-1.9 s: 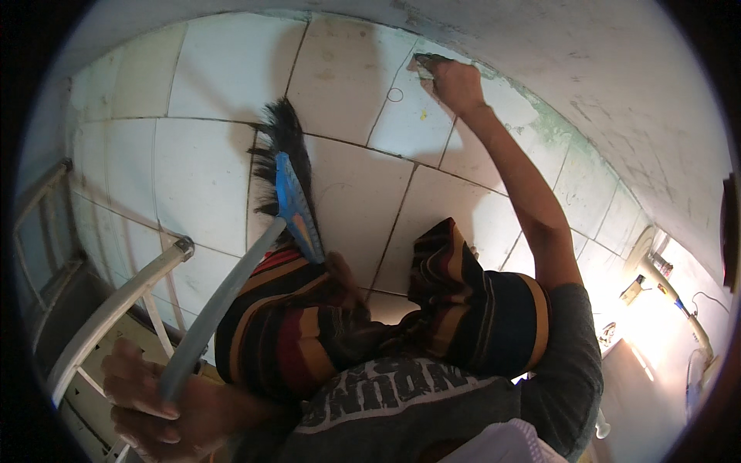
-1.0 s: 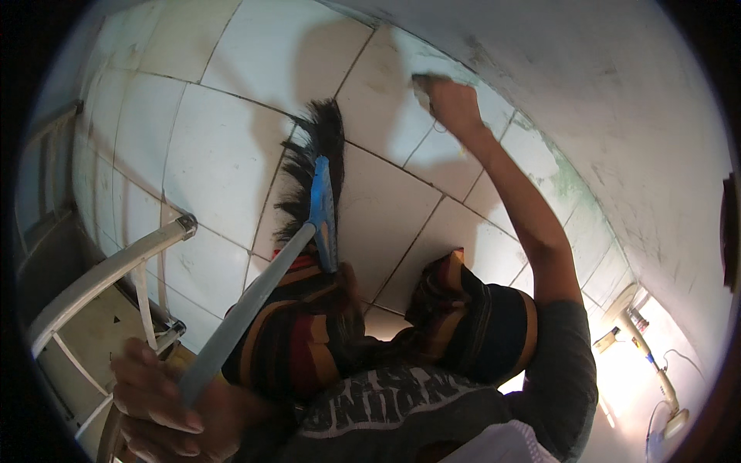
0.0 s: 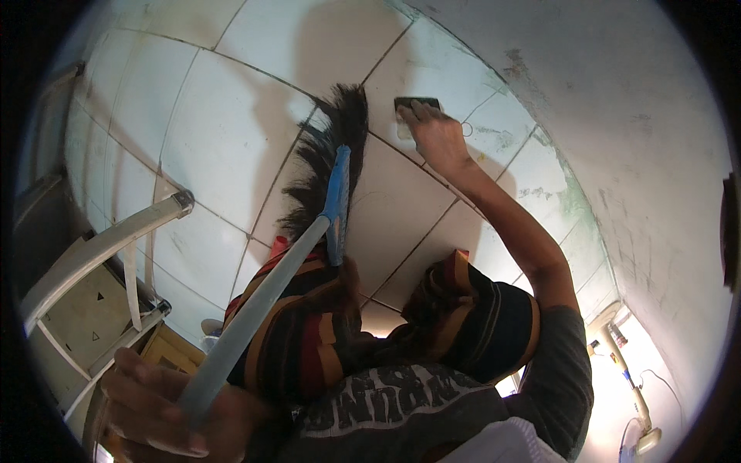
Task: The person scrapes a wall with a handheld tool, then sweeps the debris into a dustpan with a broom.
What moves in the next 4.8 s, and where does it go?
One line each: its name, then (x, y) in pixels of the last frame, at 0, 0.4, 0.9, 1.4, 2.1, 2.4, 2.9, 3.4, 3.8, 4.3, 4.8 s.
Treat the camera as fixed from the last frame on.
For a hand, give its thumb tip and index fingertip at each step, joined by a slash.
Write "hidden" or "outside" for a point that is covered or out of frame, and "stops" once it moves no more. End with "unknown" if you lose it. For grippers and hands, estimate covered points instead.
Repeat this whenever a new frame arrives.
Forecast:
blue broom with black bristles: (321, 226) (319, 223) (308, 228) (288, 262) (404, 327) (422, 330) (720, 234) (571, 320) (200, 52) (440, 160) (327, 24)
paint-stained scraper: (413, 110) (409, 111) (408, 64) (431, 39) (336, 250) (490, 383) hidden hidden hidden hidden hidden
left hand: (129, 459)/(165, 436) (123, 436)/(144, 417) (131, 439)/(159, 419) (164, 462)/(205, 443) (259, 425)/(265, 372) (400, 385)/(384, 303) (551, 273)/(586, 211) unknown
right hand: (419, 116)/(403, 97) (413, 115)/(395, 97) (410, 71)/(409, 66) (421, 48)/(425, 51) (356, 240)/(376, 191) (544, 450)/(598, 416) (588, 319)/(597, 310) unknown

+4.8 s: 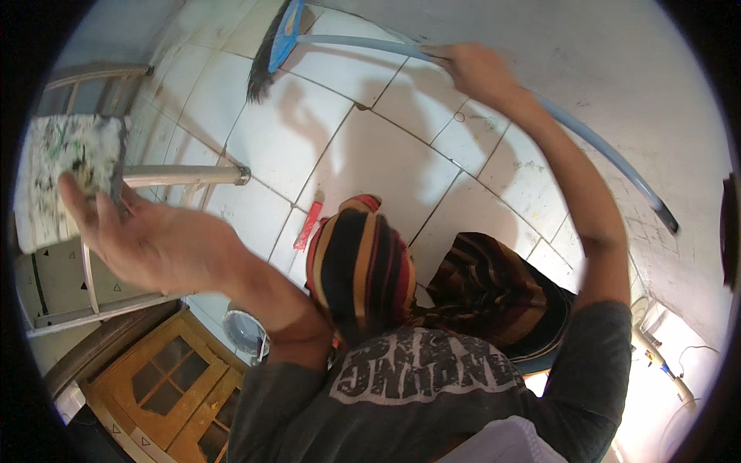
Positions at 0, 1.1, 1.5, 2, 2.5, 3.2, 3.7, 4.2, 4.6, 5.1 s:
blue broom with black bristles: (359, 43) (355, 163) (528, 234) (507, 238) (572, 323) (594, 282) (626, 368) (652, 387) (644, 384) (650, 362)
paint-stained scraper: (70, 176) (268, 266) (181, 321) (377, 435) (370, 411) (388, 397) (420, 390) (467, 395) (448, 405) (462, 419)
left hand: (107, 233)/(80, 180) (281, 328)/(267, 286) (207, 374)/(192, 335) outside/(366, 450) (354, 453)/(364, 427) (357, 443)/(375, 419) (383, 435)/(409, 412) (432, 438)/(455, 416) (422, 444)/(437, 424) (441, 454)/(452, 433)
right hand: (452, 69)/(444, 58) (391, 270)/(384, 230) (522, 303)/(511, 285) (499, 303)/(491, 280) (547, 383)/(542, 362) (574, 337)/(563, 318) outside/(571, 448) (607, 461)/(608, 452) (638, 405)/(639, 404) (645, 379)/(646, 378)

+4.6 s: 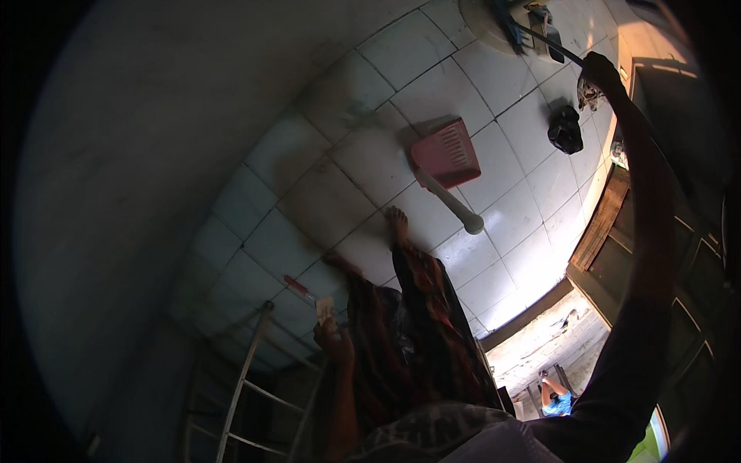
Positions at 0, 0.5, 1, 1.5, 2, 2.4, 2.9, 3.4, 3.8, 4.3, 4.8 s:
blue broom with black bristles: (553, 45) (501, 45) (502, 40) (491, 61) (480, 93) (424, 63) (453, 64) (530, 59) (479, 37) (432, 78) (374, 88)
paint-stained scraper: (325, 310) (347, 305) (339, 314) (344, 311) (348, 316) (348, 315) (350, 314) (349, 314) (354, 314) (353, 304) (354, 315)
left hand: (339, 329)/(330, 319) (359, 325)/(351, 313) (353, 332)/(343, 321) (357, 329)/(348, 319) (362, 333)/(350, 324) (362, 332)/(352, 322) (364, 332)/(354, 322) (361, 332)/(352, 322) (366, 331)/(358, 323) (365, 324)/(357, 314) (368, 332)/(358, 324)
right hand: (582, 65)/(584, 61) (526, 57)/(524, 55) (516, 45)/(516, 44) (549, 78)/(544, 73) (533, 102)/(525, 93) (470, 67)/(467, 64) (487, 68)/(485, 64) (567, 79)/(568, 77) (483, 47)/(486, 47) (467, 81)/(473, 82) (407, 78)/(408, 73)

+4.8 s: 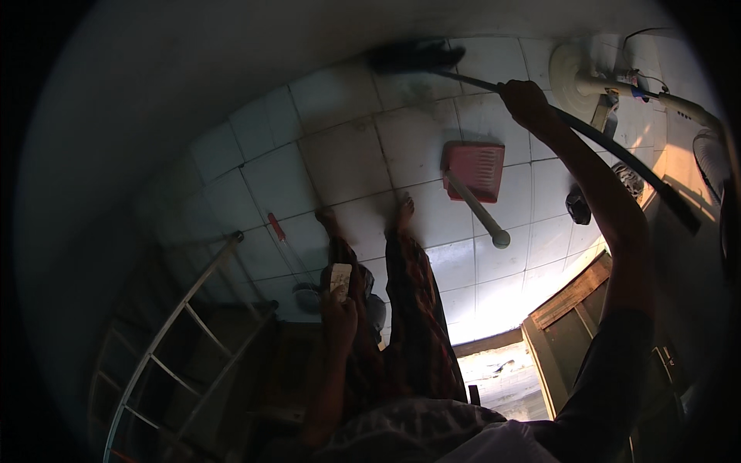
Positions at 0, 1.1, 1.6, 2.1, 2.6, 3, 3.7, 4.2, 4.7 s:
blue broom with black bristles: (472, 81) (388, 88) (344, 86) (444, 90) (388, 76) (407, 76) (441, 73) (458, 67) (470, 65)
paint-stained scraper: (340, 279) (332, 286) (319, 285) (317, 282) (322, 281) (331, 282) (328, 279) (321, 277) (328, 275)
left hand: (348, 300)/(340, 288) (343, 304)/(335, 293) (330, 303)/(323, 293) (327, 300)/(320, 290) (332, 301)/(325, 291) (338, 302)/(331, 290) (336, 300)/(328, 288) (332, 296)/(324, 286) (336, 297)/(330, 285)
right hand: (505, 90)/(507, 87) (438, 94)/(415, 83) (394, 90)/(373, 78) (495, 108)/(478, 91) (437, 85)/(424, 73) (460, 81)/(446, 69) (489, 84)/(477, 68) (501, 83)/(492, 70) (506, 77)/(502, 69)

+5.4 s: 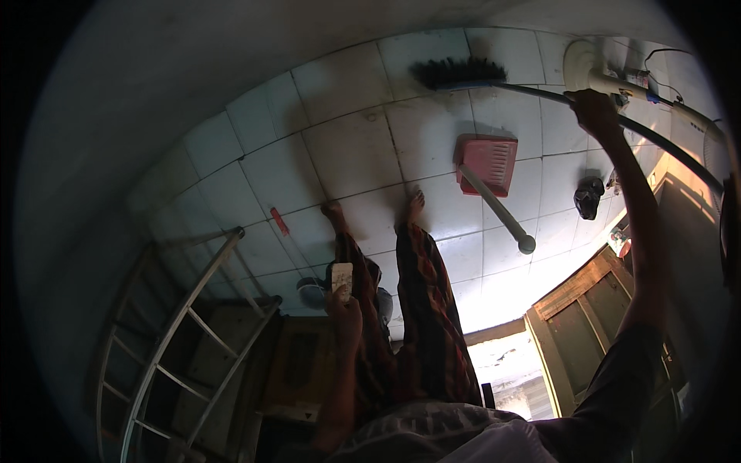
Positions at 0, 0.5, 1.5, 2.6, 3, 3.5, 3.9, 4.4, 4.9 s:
blue broom with black bristles: (531, 91) (537, 103) (474, 105) (481, 124) (559, 120) (554, 170) (585, 119) (546, 141) (566, 170)
paint-stained scraper: (342, 278) (333, 279) (333, 305) (286, 278) (263, 265) (348, 126) (327, 127) (341, 143) (342, 140)
left hand: (352, 299)/(344, 288) (352, 301)/(335, 287) (357, 334)/(336, 315) (305, 391)/(288, 358) (288, 303)/(273, 281) (357, 161)/(347, 136) (340, 159)/(326, 137) (347, 173)/(336, 150) (346, 172)/(338, 149)
right hand: (571, 103)/(568, 93) (568, 116)/(567, 113) (515, 117)/(506, 106) (519, 156)/(516, 148) (582, 165)/(582, 157) (576, 230)/(579, 219) (572, 163)/(576, 156) (533, 183)/(543, 174) (550, 197)/(555, 194)

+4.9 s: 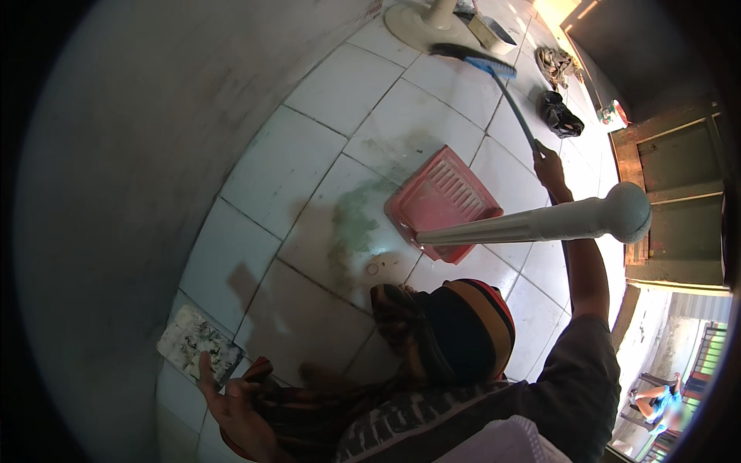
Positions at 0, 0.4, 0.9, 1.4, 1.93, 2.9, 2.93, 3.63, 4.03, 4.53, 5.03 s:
blue broom with black bristles: (515, 110) (513, 177) (503, 172) (496, 176) stops
paint-stained scraper: (198, 346) (200, 348) (201, 353) (254, 319) (276, 321) (312, 260) (316, 259) (309, 232) (299, 224) (313, 226) (324, 208)
left hand: (235, 387)/(210, 359) (225, 392)/(207, 359) (236, 385)/(210, 368) (284, 373)/(254, 338) (294, 367)/(277, 337) (337, 424)/(314, 388) (334, 423)/(311, 387) (332, 419)/(312, 383) (333, 419)/(310, 382) (331, 419)/(310, 383) (335, 420)/(317, 385)
right hand: (537, 154)/(537, 145) (562, 274)/(563, 260) (508, 265)/(510, 261) (414, 284)/(418, 286) (281, 324)/(271, 306) (328, 265)/(305, 257) (332, 271)/(309, 261) (328, 241)/(300, 232) (322, 235)/(292, 227) (333, 232)/(305, 226) (341, 220)/(317, 209)

